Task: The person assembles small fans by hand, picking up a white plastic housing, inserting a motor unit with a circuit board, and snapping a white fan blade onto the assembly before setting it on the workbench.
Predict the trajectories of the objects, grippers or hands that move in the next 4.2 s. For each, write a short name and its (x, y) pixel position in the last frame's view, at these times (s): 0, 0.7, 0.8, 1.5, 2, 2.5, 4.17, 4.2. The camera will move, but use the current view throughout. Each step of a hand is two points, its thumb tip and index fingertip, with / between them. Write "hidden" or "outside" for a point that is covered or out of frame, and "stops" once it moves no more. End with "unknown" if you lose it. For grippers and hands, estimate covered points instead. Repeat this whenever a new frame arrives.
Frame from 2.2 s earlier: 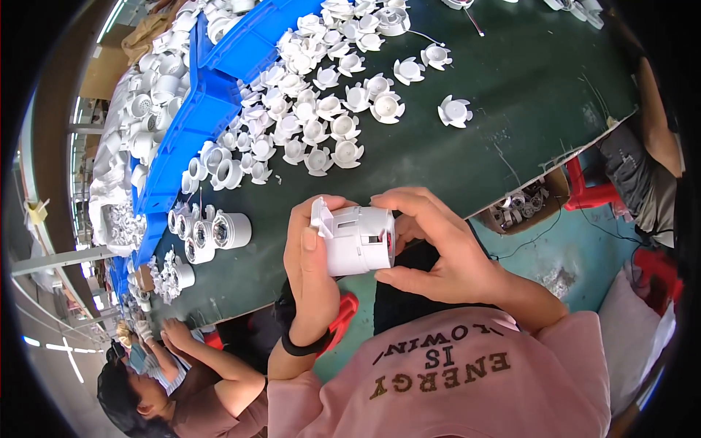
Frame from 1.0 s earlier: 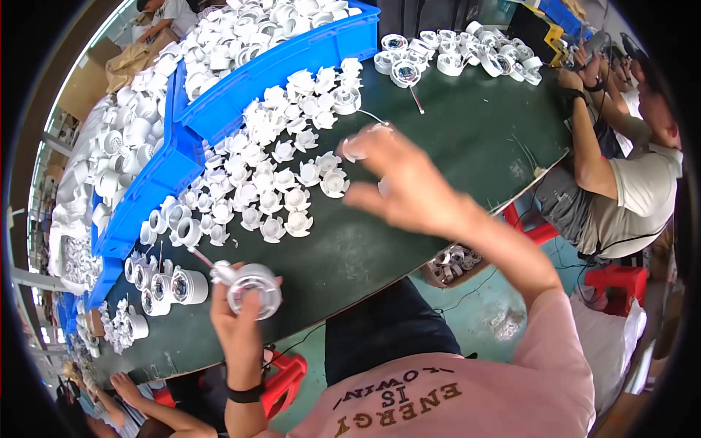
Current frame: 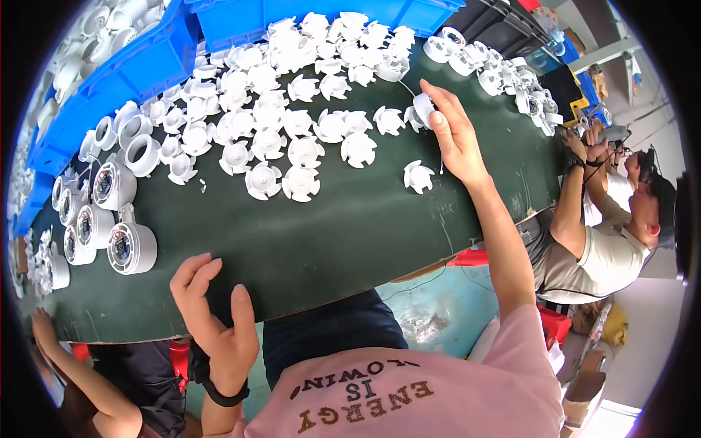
motor unit with circuit board: (425, 109) (337, 183) (280, 311) (202, 330) (209, 303) (203, 282) (205, 307) (208, 312)
white fan blade: (413, 117) (343, 205) (332, 219) (263, 310) (268, 286) (276, 297) (276, 252) (278, 257)
left hand: (233, 291)/(213, 263) (309, 300)/(261, 247) (325, 297)/(261, 236) (193, 311)/(228, 285) (234, 296)/(232, 263) (229, 293)/(231, 257) (224, 268)/(224, 225) (229, 275)/(228, 230)
right hand: (435, 112)/(425, 85) (346, 194)/(342, 115) (291, 298)/(262, 198) (409, 55)/(402, 45) outside outside (308, 61)/(285, 33) (303, 74)/(280, 52)

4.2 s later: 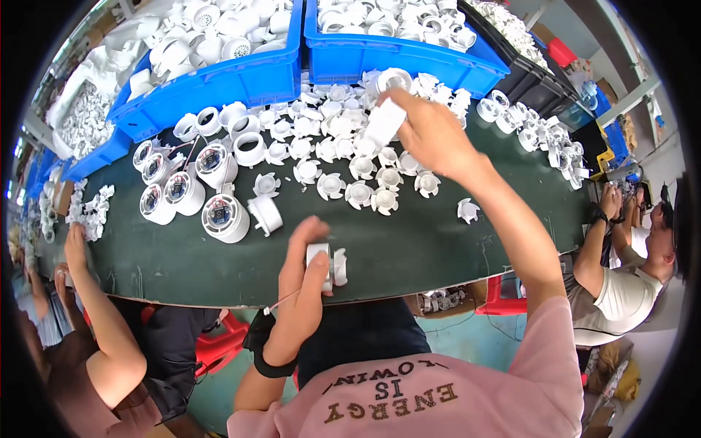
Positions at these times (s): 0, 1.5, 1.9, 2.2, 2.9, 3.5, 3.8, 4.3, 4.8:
motor unit with circuit board: (319, 266) (358, 282) (365, 291) (341, 293) (384, 244) (430, 251) (433, 238) (430, 225) (421, 222)
white plastic ring housing: (383, 123) (389, 284) (403, 293) (369, 297) (397, 249) (418, 280) (409, 257) (393, 225) (391, 216)
white plastic ring housing: (264, 214) (264, 214) (264, 214) (264, 214) (260, 202) (360, 160) stops
white outer housing with bracket: hidden hidden hidden hidden hidden hidden hidden (304, 86) (341, 102)
left hand: (321, 255)/(321, 224) (358, 261)/(368, 255) (376, 280)/(378, 262) (341, 283)/(350, 264) (257, 223)/(263, 172) (252, 43)/(230, 42) (230, 34)/(212, 45) (272, 33)/(275, 19) (318, 115)/(357, 85)
right hand: (396, 120)/(380, 100) (384, 311)/(391, 258) (391, 328)/(399, 263) (360, 331)/(363, 262) (369, 275)/(370, 217) (421, 270)/(416, 242) (440, 246)/(406, 225) (405, 258)/(416, 199) (402, 248)/(410, 198)

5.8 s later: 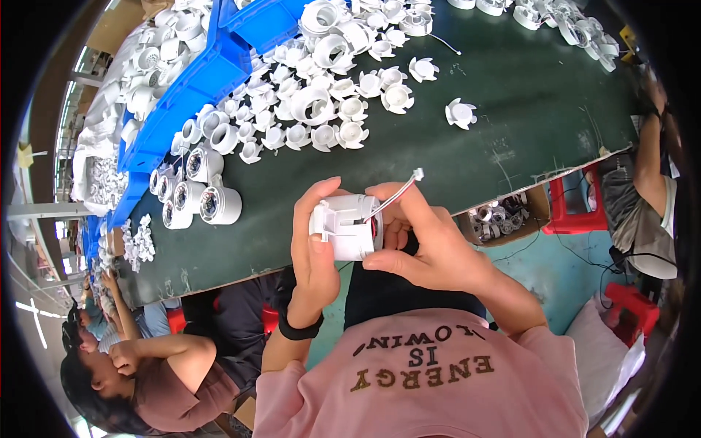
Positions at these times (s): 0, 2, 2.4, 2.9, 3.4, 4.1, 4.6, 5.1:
motor unit with circuit board: (373, 228) (193, 177) stops
white outer housing with bracket: (343, 227) (205, 179) stops
motor unit with circuit board: hidden (499, 51) (495, 79) (507, 73) (509, 80) (483, 95) (479, 92) (330, 213)
white fan blade: (460, 113) (460, 113) (460, 113) (460, 113) (460, 113) (460, 113) (467, 106) (354, 237)
left hand: (320, 235)/(331, 181) (337, 229)/(324, 206) (343, 222)/(340, 201) (472, 131)/(470, 113) (471, 93)/(447, 81) (439, 93)/(399, 86) (415, 183)/(416, 158) (313, 216)/(331, 195)
right hand: (368, 265)/(372, 193) (513, 64)/(487, 36) (505, 77)/(495, 53) (527, 64)/(495, 53) (520, 80)/(500, 57) (486, 104)/(476, 72) (481, 105)/(469, 71) (374, 53)/(348, 21)

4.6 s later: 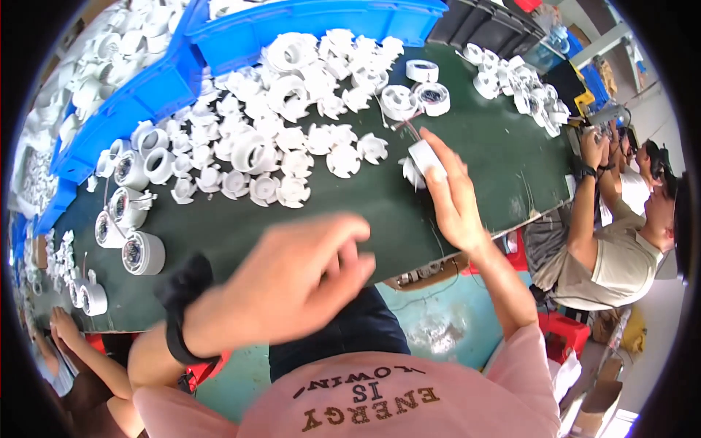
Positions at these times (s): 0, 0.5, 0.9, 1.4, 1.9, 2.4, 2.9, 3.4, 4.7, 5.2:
white plastic ring housing: (317, 83) (317, 83) (318, 78) (293, 280) (295, 313) (272, 230) (358, 188) hidden hidden hidden
motor unit with circuit board: (426, 160) (262, 282) (235, 299) (254, 297) (262, 325) (245, 241) (387, 201) (362, 226) (321, 309) (309, 285)
white fan blade: (411, 172) (293, 298) (283, 288) (280, 281) hidden hidden hidden hidden hidden hidden
white outer housing with bracket: hidden hidden hidden hidden hidden hidden hidden hidden (281, 306) (279, 272)
left hand: (356, 257)/(359, 229) (250, 285)/(266, 257) (225, 283)/(264, 261) (229, 279)/(262, 261) (257, 318)/(267, 281) (239, 219)/(258, 201) (138, 53)/(131, 58) (130, 65)/(125, 72) (273, 341)/(269, 255) (319, 292)/(263, 224)
right hand: (427, 175)/(421, 136) (327, 100)/(312, 61) (329, 103)/(327, 59) (295, 312)/(285, 248) (295, 341)/(284, 280) (282, 279)/(293, 205) (395, 169)/(340, 177) (349, 240)/(375, 206) (318, 335)/(313, 282) (314, 307)/(308, 252)

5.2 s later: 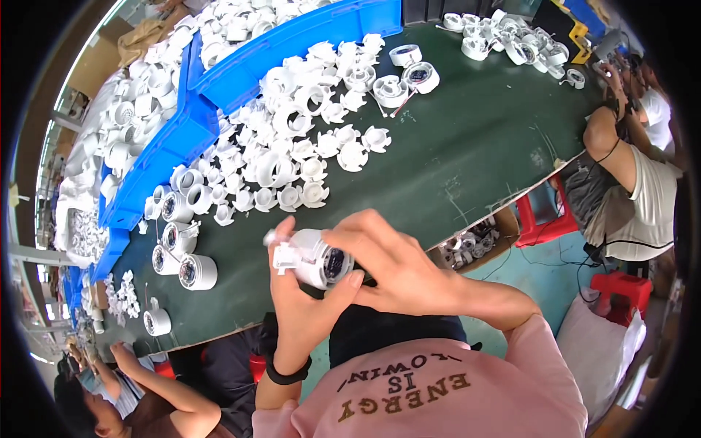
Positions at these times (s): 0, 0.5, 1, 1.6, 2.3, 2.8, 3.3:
white plastic ring housing: (274, 168) (274, 168) (274, 168) (274, 168) (274, 168) (292, 225) (324, 269)
motor unit with circuit board: (335, 264) (236, 286) (203, 278) stops
white outer housing with bracket: (308, 256) (224, 279) (219, 276) stops
motor unit with circuit board: (390, 91) (392, 91) (404, 108) (375, 125) (290, 277) (244, 283) (289, 283)
white fan blade: (376, 139) (376, 139) (376, 139) (377, 140) (313, 297) (275, 278) (313, 275)
left hand: (349, 272)/(293, 222) (237, 281)/(223, 263) (212, 298)/(202, 290) (316, 286)/(310, 278) (266, 273)/(292, 233) (222, 277)/(244, 247) (260, 268)/(296, 252)
right hand: (347, 287)/(329, 235) (409, 97)/(378, 80) (409, 103)/(419, 96) (389, 129)/(380, 102) (301, 275)/(285, 244) (306, 232)/(306, 217) (328, 288)/(312, 246)

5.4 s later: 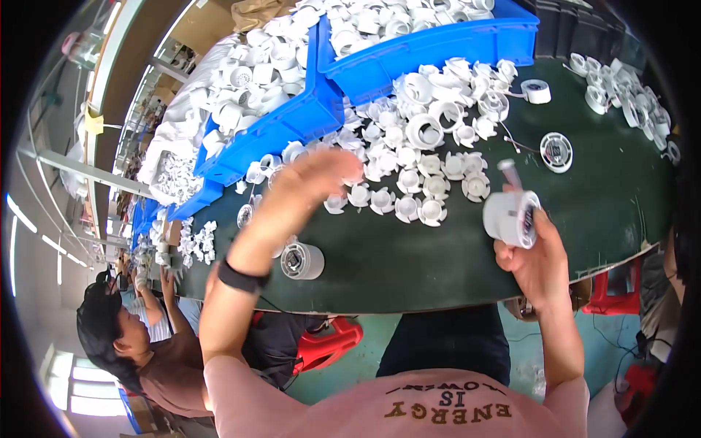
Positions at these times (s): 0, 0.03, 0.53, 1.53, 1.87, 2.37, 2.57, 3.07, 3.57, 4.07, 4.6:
white plastic ring housing: (496, 216) (499, 218) (513, 246) hidden hidden hidden hidden hidden hidden hidden hidden
motor unit with circuit board: (524, 219) (523, 220) (538, 240) (441, 329) (433, 335) (385, 292) (331, 270) (282, 258) stops
white outer housing with bracket: hidden hidden hidden (409, 321) (407, 329) (377, 269) (319, 254) (297, 259) stops
motor unit with circuit board: (555, 152) (555, 152) (555, 152) (555, 152) (555, 152) (555, 152) (553, 148) (502, 179) (533, 180) (523, 179) (384, 302)
white fan blade: hidden hidden hidden hidden hidden hidden hidden hidden (522, 192) (515, 190) (398, 323)
left hand: (334, 171)/(352, 167) (306, 144)/(316, 136) (274, 108)/(262, 117) (374, 305)/(402, 274) (370, 315)/(403, 281) (396, 284)/(378, 247) (335, 264)/(325, 244) (270, 271)/(259, 257) (400, 299)/(398, 280) (435, 309)/(436, 277) (384, 305)/(385, 292)
right hand: (531, 213)/(503, 187) (542, 207)/(506, 191) (550, 254)/(518, 223) (426, 352)/(442, 289) (416, 362)/(432, 296) (497, 249)/(498, 200) (553, 165)/(553, 130) (510, 198)/(499, 161) (541, 188)/(534, 155) (531, 192)/(520, 158) (451, 148)/(437, 130)

